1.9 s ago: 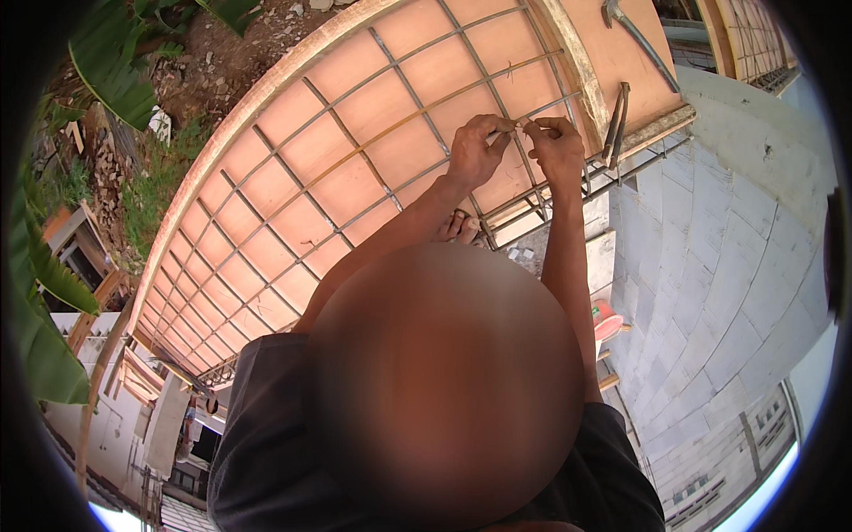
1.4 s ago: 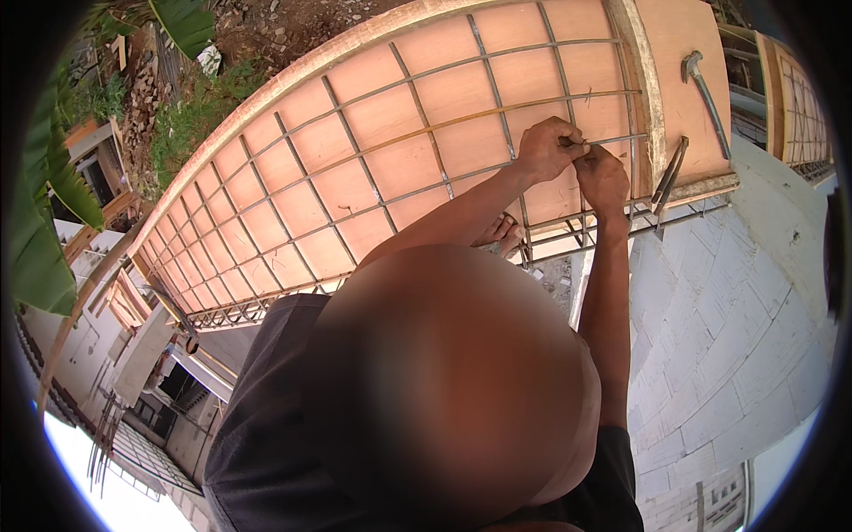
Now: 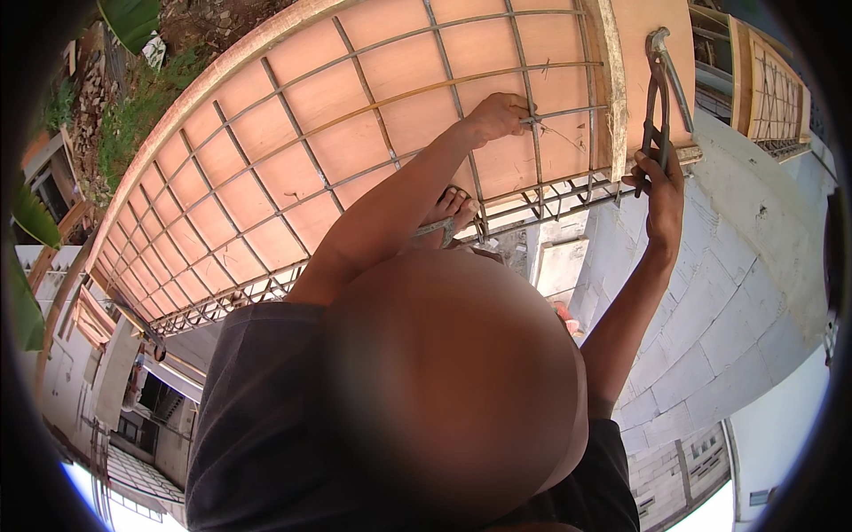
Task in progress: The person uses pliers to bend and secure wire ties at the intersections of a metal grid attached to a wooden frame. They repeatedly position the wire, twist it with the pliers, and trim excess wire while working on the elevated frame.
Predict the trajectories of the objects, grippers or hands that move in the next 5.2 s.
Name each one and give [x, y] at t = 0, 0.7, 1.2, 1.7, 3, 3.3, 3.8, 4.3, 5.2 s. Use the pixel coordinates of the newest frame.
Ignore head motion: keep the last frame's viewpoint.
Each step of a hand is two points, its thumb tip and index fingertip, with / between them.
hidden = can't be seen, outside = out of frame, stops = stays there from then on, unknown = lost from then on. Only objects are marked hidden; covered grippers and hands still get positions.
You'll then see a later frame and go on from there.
long steel pliers: [656, 117] [589, 146] [566, 168] [555, 168] [562, 171] [580, 176] [581, 178] [555, 204] [629, 198]
short piece of tie wire: [546, 126] [552, 127] [551, 126] [549, 123] [545, 124] hidden hidden hidden [564, 135]
left hand: [523, 133]/[533, 112] [522, 138]/[535, 118] [528, 132]/[543, 113] [530, 132]/[544, 115] [526, 139]/[539, 106] [583, 179]/[584, 167] [574, 192]/[571, 176] [538, 203]/[542, 189] [564, 131]/[561, 130]
right hand: [642, 157]/[646, 134] [597, 191]/[591, 177] [579, 205]/[576, 184] [538, 207]/[551, 203] [548, 202]/[564, 209] [576, 194]/[593, 183] [580, 188]/[591, 194] [551, 216]/[557, 220] [614, 216]/[633, 205]

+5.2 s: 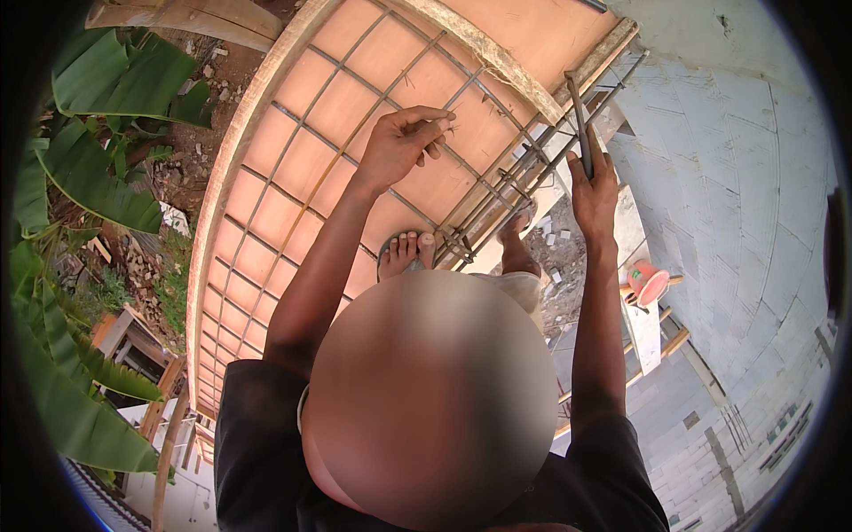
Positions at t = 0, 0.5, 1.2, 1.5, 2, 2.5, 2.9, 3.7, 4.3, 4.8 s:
long steel pliers: [580, 125] [563, 65] [563, 65] [563, 65] [563, 65] [563, 65] [563, 65] [563, 65] [554, 52] [579, 61]
short piece of tie wire: [447, 125] [495, 129] [487, 85] [481, 78] [481, 79] [481, 76] [485, 79] [482, 74] [485, 78] [489, 78]
left hand: [443, 123]/[447, 122] [492, 136]/[484, 139] [464, 82]/[467, 89] [459, 72]/[467, 74] [461, 73]/[464, 75] [473, 81]/[472, 75] [477, 90]/[479, 79] [476, 72]/[479, 66] [477, 97]/[481, 77] [482, 98]/[479, 74]
right hand: [573, 155]/[589, 129] [502, 134]/[496, 129] [509, 86]/[506, 81] [498, 82]/[495, 78] [497, 81]/[498, 81] [489, 81]/[484, 87] [488, 76]/[485, 88] [482, 79]/[490, 82] [530, 61]/[540, 76] [571, 76]/[576, 72]

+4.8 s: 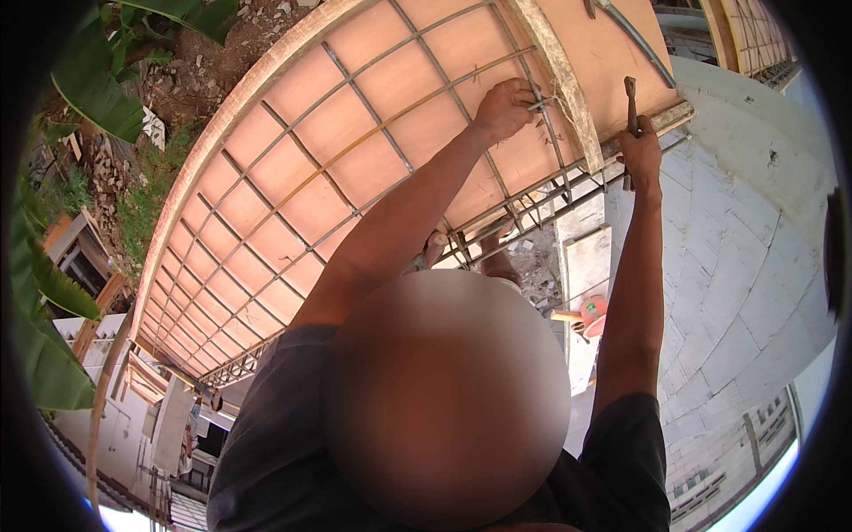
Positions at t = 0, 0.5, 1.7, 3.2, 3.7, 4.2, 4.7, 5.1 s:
long steel pliers: [631, 122] [580, 140] [576, 149] [602, 155] [624, 128] [603, 176] [546, 218] [595, 271]
left hand: [531, 119]/[537, 94] [541, 116]/[544, 97] [539, 117]/[548, 97] [604, 167]/[600, 150] [620, 154]/[603, 138] [579, 193]/[571, 172] [521, 244]/[545, 234] [559, 217]/[562, 207]
right hand: [621, 134]/[625, 131] [597, 160]/[582, 148] [575, 144]/[578, 161] [612, 158]/[633, 153] [686, 108]/[660, 137] [657, 176]/[639, 191] [529, 267]/[524, 262] [582, 278]/[581, 263]

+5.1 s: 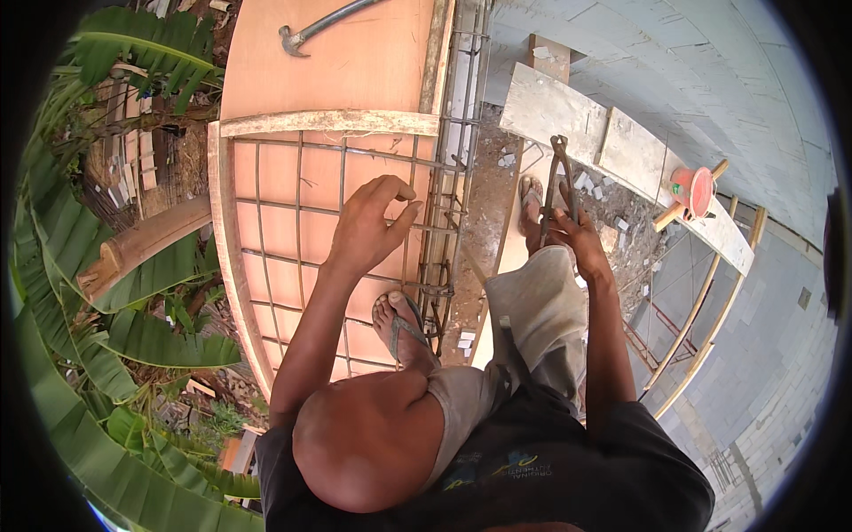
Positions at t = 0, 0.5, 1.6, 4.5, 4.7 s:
long steel pliers: [559, 186] [417, 54] [408, 79] hidden hidden
left hand: [417, 210]/[408, 202] [407, 382]/[409, 386] [605, 344]/[606, 344] unknown
right hand: [557, 204]/[556, 188] [453, 81]/[437, 46] [440, 222]/[407, 213] [454, 379]/[456, 376] [433, 397]/[433, 391]

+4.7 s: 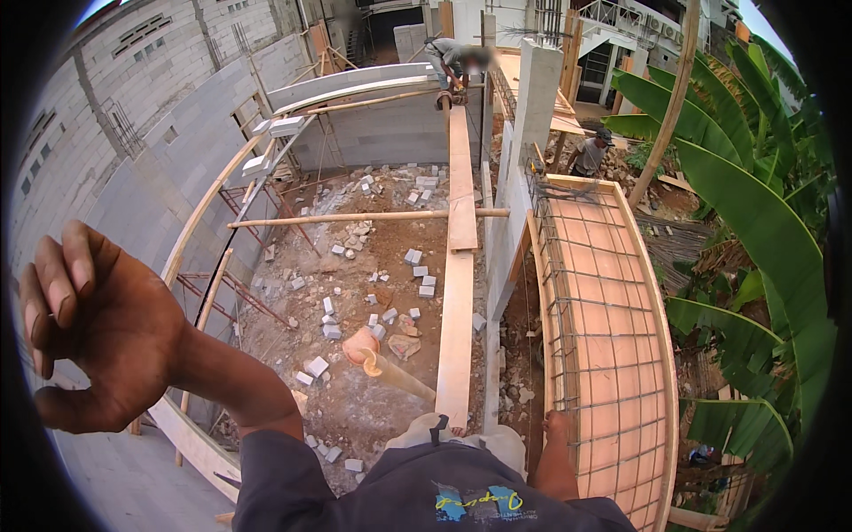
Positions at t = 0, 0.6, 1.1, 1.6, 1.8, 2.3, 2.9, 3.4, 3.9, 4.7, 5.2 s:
looped bundle of tie wire: [572, 194] [572, 194] [572, 194] [572, 194] [572, 194] [572, 194] [582, 203] [585, 162] [593, 179] [606, 202] [609, 194]
right hand: [554, 414]/[552, 415] [552, 416]/[555, 419] [558, 342]/[554, 344] [554, 373]/[552, 379] [546, 337]/[543, 342] [530, 278]/[530, 284] [475, 325]/[473, 331] [586, 226]/[588, 228] [573, 187]/[581, 187] [584, 195]/[583, 208] [578, 191]/[566, 202]

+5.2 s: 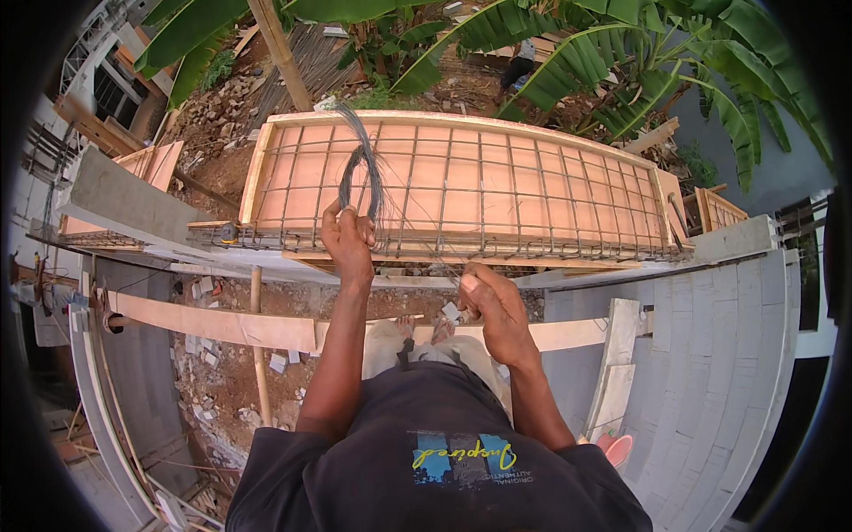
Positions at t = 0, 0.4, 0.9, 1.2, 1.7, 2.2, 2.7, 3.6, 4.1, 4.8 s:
looped bundle of tie wire: [361, 170] [363, 156] [352, 135] [285, 143] [293, 190] [327, 202] stops
long thin strands of tie wire: [429, 233] [418, 229] [437, 225] [575, 213] [528, 209] [495, 207] [470, 182] [603, 238] [616, 269] [606, 282]
left hand: [349, 204]/[350, 199] [379, 180]/[371, 173] [347, 146]/[346, 151] [304, 156]/[300, 155] [339, 200]/[319, 194] [493, 221]/[502, 233] [470, 156]/[484, 154] [605, 232]/[606, 241] [599, 288]/[595, 288] [550, 333]/[560, 327]
right hand: [465, 277]/[469, 299] [429, 279]/[438, 293] [467, 285]/[476, 305] [624, 281]/[609, 312] [665, 294]/[648, 312] [480, 259]/[485, 269] [492, 293]/[493, 293] [592, 289]/[590, 275] [639, 261]/[631, 264] [640, 251]/[633, 249]

